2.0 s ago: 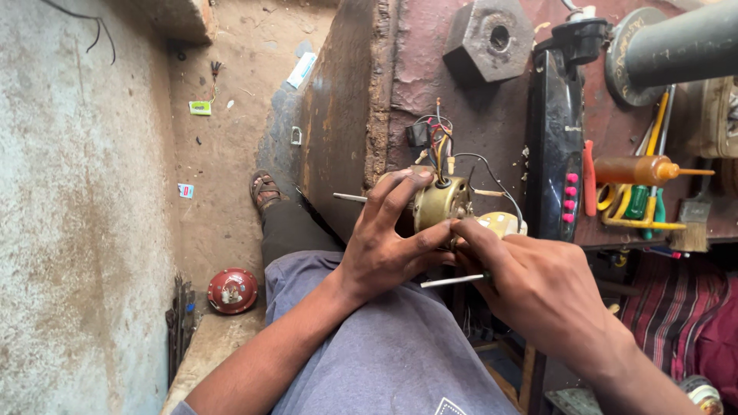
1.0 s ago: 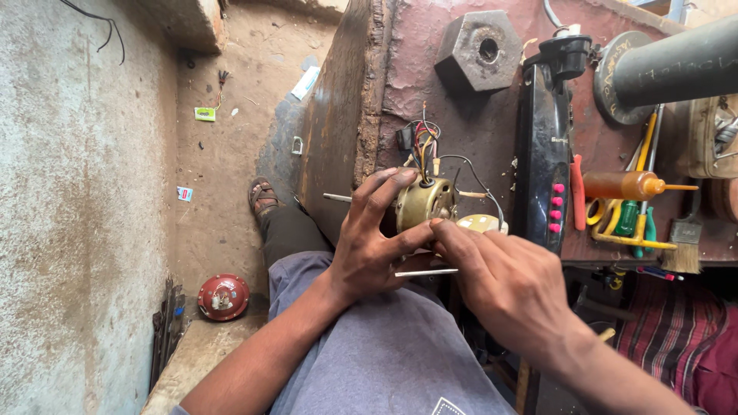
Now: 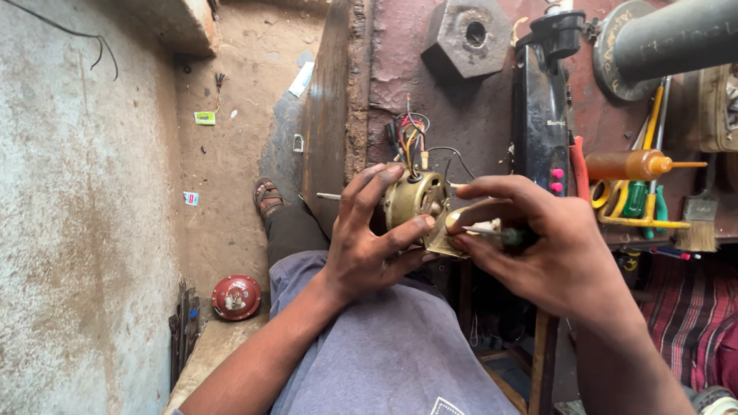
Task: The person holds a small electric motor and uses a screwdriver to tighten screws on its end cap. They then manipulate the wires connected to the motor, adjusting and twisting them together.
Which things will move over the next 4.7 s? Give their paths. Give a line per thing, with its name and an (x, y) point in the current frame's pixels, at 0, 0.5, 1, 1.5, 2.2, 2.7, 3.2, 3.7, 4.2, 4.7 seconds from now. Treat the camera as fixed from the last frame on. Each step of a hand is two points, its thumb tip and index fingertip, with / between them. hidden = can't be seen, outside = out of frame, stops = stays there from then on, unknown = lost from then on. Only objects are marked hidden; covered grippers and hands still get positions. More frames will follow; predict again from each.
green-handled screwdriver: (500, 234) (468, 246) (442, 248) (436, 246) (442, 250) (432, 263) (439, 250) (439, 247) (449, 246) (565, 187)
right hand: (464, 242)/(468, 191) (456, 252)/(447, 204) (443, 252)/(424, 201) (440, 253)/(429, 214) (437, 256)/(433, 213) (451, 255)/(425, 213) (447, 253)/(425, 212) (441, 249)/(426, 208) (459, 251)/(438, 205) (550, 190)/(552, 169)

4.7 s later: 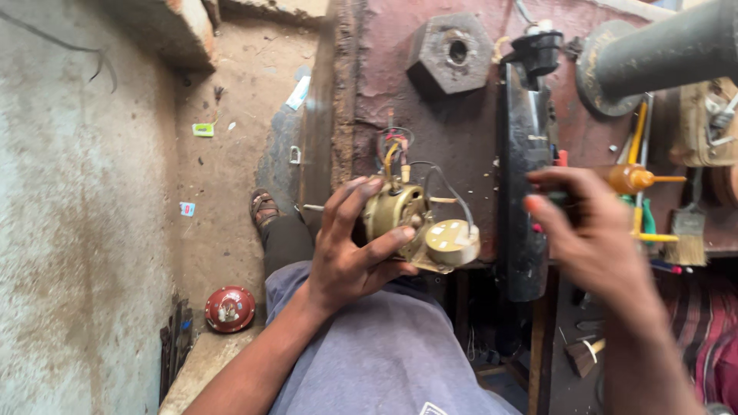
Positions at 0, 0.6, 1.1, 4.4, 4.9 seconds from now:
brass-colored electric motor with wires: (398, 213) (411, 199) (437, 209) hidden hidden
green-handled screwdriver: (550, 196) (432, 145) (445, 174) stops
left hand: (419, 272)/(410, 229) (422, 258)/(404, 218) (440, 270)/(435, 225) unknown
right hand: (531, 200)/(534, 179) (486, 180)/(482, 160) (486, 220)/(490, 209) unknown

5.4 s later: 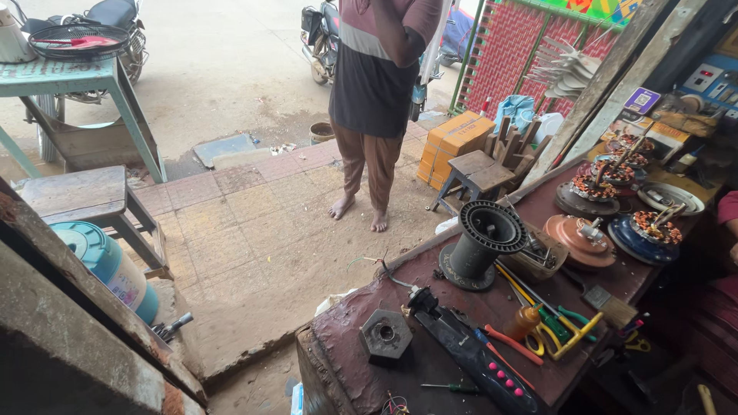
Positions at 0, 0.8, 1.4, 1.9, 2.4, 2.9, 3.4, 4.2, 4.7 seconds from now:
green-handled screwdriver: (451, 387) (451, 387) (451, 387) (451, 387) (450, 350) outside (479, 405) (454, 399) (447, 401)

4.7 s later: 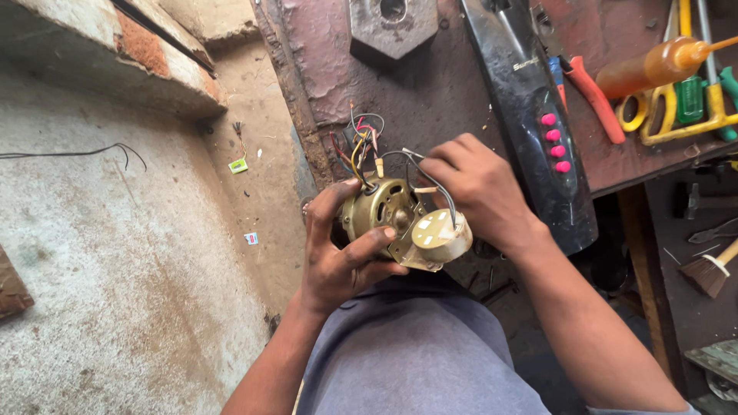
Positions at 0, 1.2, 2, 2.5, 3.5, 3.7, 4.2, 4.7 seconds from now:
brass-colored electric motor with wires: (385, 212) (369, 210) (368, 209) (367, 211) (361, 219) stops
green-handled screwdriver: (423, 159) (441, 167) stops
left hand: (405, 271)/(388, 230) (390, 254)/(378, 231) (387, 260)/(373, 235) (388, 251)/(373, 233) (384, 270)/(366, 240) (381, 270)/(365, 240) (383, 265)/(364, 238) (384, 263)/(365, 237)
right hand: (430, 188)/(429, 168) (390, 254)/(395, 242) (384, 264)/(389, 244) (396, 279)/(390, 238) (379, 271)/(379, 248) (387, 273)/(384, 248) (410, 290)/(396, 241) (404, 282)/(390, 240)

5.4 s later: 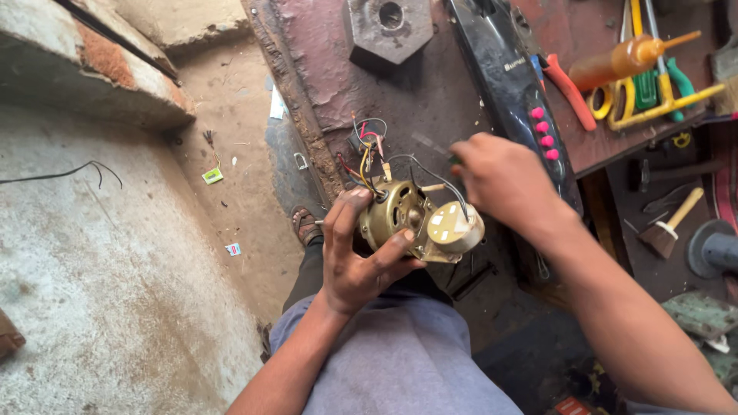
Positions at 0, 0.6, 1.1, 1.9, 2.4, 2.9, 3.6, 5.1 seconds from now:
green-handled screwdriver: (452, 157) (492, 255) (479, 251) (480, 256) (482, 257) (476, 258) (477, 263) (477, 265)
right hand: (461, 168)/(462, 151) (533, 300)/(485, 249) (516, 293)/(472, 247) (498, 288)/(467, 250) (500, 288)/(470, 252) (498, 292)/(463, 252) (496, 296)/(460, 258) (490, 297)/(465, 260)

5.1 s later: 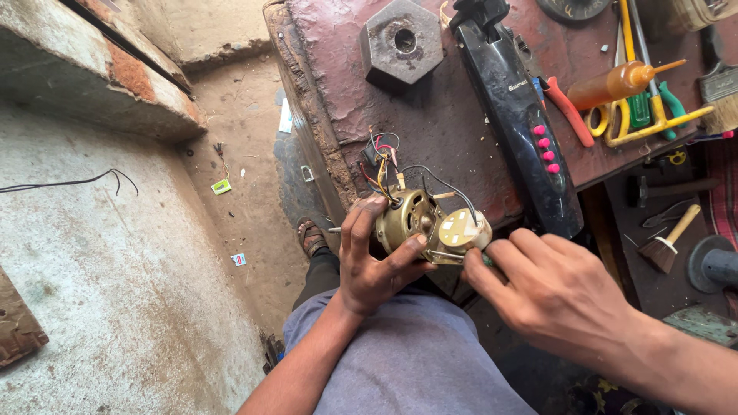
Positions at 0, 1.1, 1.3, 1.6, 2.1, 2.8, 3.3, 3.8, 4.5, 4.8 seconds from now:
green-handled screwdriver: (482, 258) (475, 259) (474, 257) (468, 255) (544, 188) (481, 201) (488, 203) (488, 205) (485, 256) (487, 259)
right hand: (494, 288)/(471, 254) (497, 280)/(469, 251) (493, 280)/(471, 254) (489, 279)/(462, 254) (551, 217)/(539, 186) (516, 223)/(480, 195) (528, 220)/(487, 191) (527, 224)/(508, 201) (524, 292)/(481, 250) (520, 298)/(478, 253)

